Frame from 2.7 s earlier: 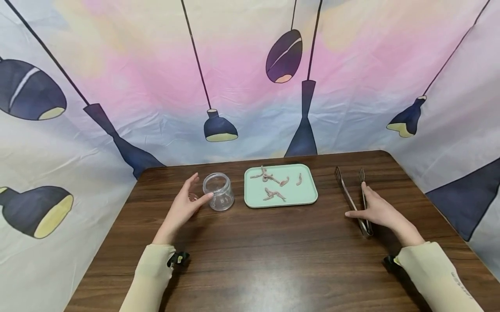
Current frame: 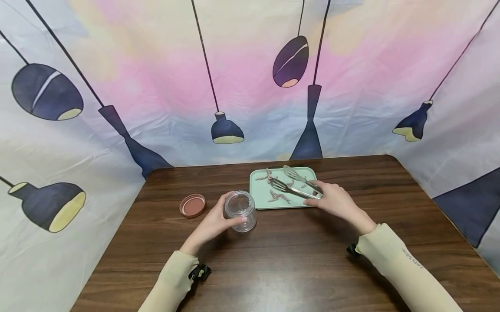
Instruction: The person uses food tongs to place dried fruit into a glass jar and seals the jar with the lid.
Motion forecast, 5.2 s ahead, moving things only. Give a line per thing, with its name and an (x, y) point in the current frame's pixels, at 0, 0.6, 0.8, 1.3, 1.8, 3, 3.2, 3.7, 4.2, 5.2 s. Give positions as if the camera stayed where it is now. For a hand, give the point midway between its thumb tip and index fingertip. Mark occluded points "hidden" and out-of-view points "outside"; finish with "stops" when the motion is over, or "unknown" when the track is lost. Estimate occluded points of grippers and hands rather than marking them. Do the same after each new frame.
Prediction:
metal food tongs: (298, 185) (288, 198) (287, 199) (285, 201) (285, 194) (256, 197) (257, 202) (256, 203) (257, 199) (282, 186)
pinkish dried fruit strip: (273, 196) (273, 196) (273, 196) (270, 197) (267, 191) (234, 194) (236, 201) (236, 202) (241, 225) (241, 225)
right hand: (302, 191) (291, 203) (290, 203) (287, 204) (285, 199) (258, 202) (258, 206) (257, 207) (259, 203) (285, 190)

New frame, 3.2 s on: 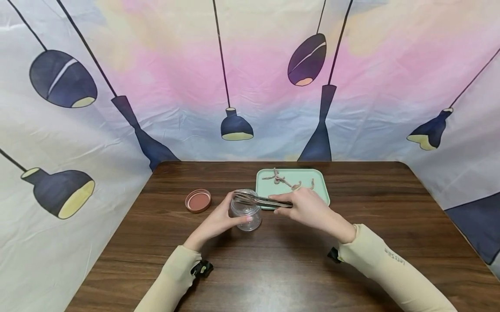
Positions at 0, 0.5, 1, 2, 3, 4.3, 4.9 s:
metal food tongs: (265, 202) (264, 202) (264, 199) (291, 186) (308, 200) (310, 202) (314, 184)
pinkish dried fruit strip: (243, 199) (243, 200) (247, 224) (247, 224) (247, 224) (247, 224) hidden
pinkish dried fruit strip: (291, 198) (291, 198) (291, 198) (291, 198) (291, 198) (288, 198) (290, 178)
right hand: (265, 206) (265, 206) (267, 203) (293, 191) (310, 205) (310, 206) (313, 188)

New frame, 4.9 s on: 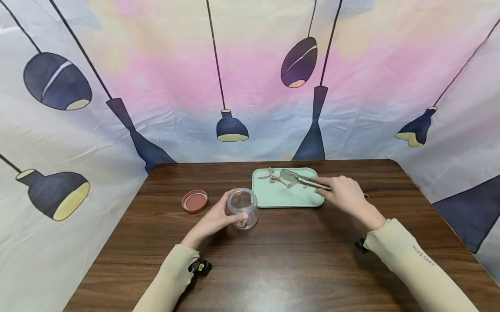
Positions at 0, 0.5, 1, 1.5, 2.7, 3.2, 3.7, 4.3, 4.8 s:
metal food tongs: (308, 181) (309, 156) (289, 151) (267, 159) (266, 190) (266, 183) (289, 162) (313, 149) (321, 150)
pinkish dried fruit strip: (285, 176) (283, 148) (258, 144) (231, 156) (242, 196) hidden hidden hidden hidden
right hand: (307, 185) (310, 161) (291, 155) (270, 163) (268, 188) (268, 183) (283, 164) (311, 151) (321, 153)

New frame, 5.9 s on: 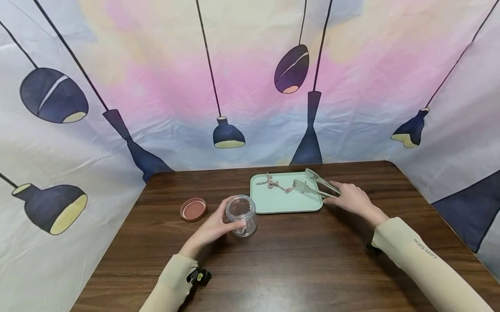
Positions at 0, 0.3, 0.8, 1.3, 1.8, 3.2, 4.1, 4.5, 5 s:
metal food tongs: (319, 186) (317, 191) (317, 192) (318, 193) (318, 193) (304, 176) (267, 192) (267, 197) (267, 200)
short curved dried fruit strip: (305, 186) (305, 186) (305, 186) (303, 188) (302, 187) (278, 165) (235, 181) (233, 189) (233, 194)
right hand: (321, 191) (320, 195) (319, 197) (319, 197) (319, 197) (301, 181) (267, 197) (267, 203) (266, 206)

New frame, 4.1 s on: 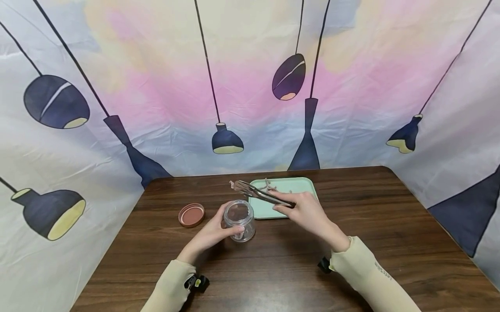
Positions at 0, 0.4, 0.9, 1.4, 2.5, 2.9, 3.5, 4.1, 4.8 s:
metal food tongs: (266, 196) (265, 201) (265, 204) (267, 203) (283, 188) (302, 175) (305, 191) stops
short curved dried fruit strip: (234, 185) (232, 193) (231, 198) (234, 198) hidden hidden hidden hidden hidden
right hand: (265, 201) (265, 207) (265, 209) (267, 209) (282, 193) (302, 181) (307, 195) (306, 200) (306, 201)

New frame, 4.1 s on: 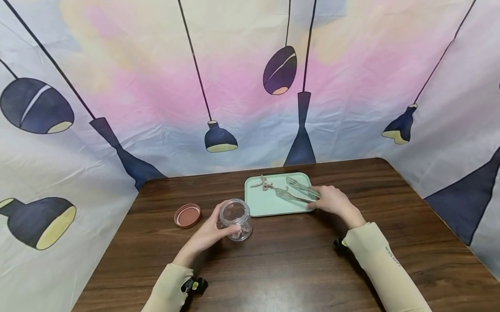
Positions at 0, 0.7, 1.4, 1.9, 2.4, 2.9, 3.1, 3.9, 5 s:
metal food tongs: (300, 192) (302, 191) (298, 188) (300, 187) (301, 182) (297, 178) (296, 181) (273, 200) (270, 203)
bent dried fruit strip: (284, 191) (283, 186) (280, 182) (281, 180) (278, 173) (269, 167) (263, 171) (235, 194) (235, 202)
right hand: (302, 196) (302, 197) (296, 194) (298, 193) (299, 188) (296, 186) (295, 188) (274, 204) (271, 208)

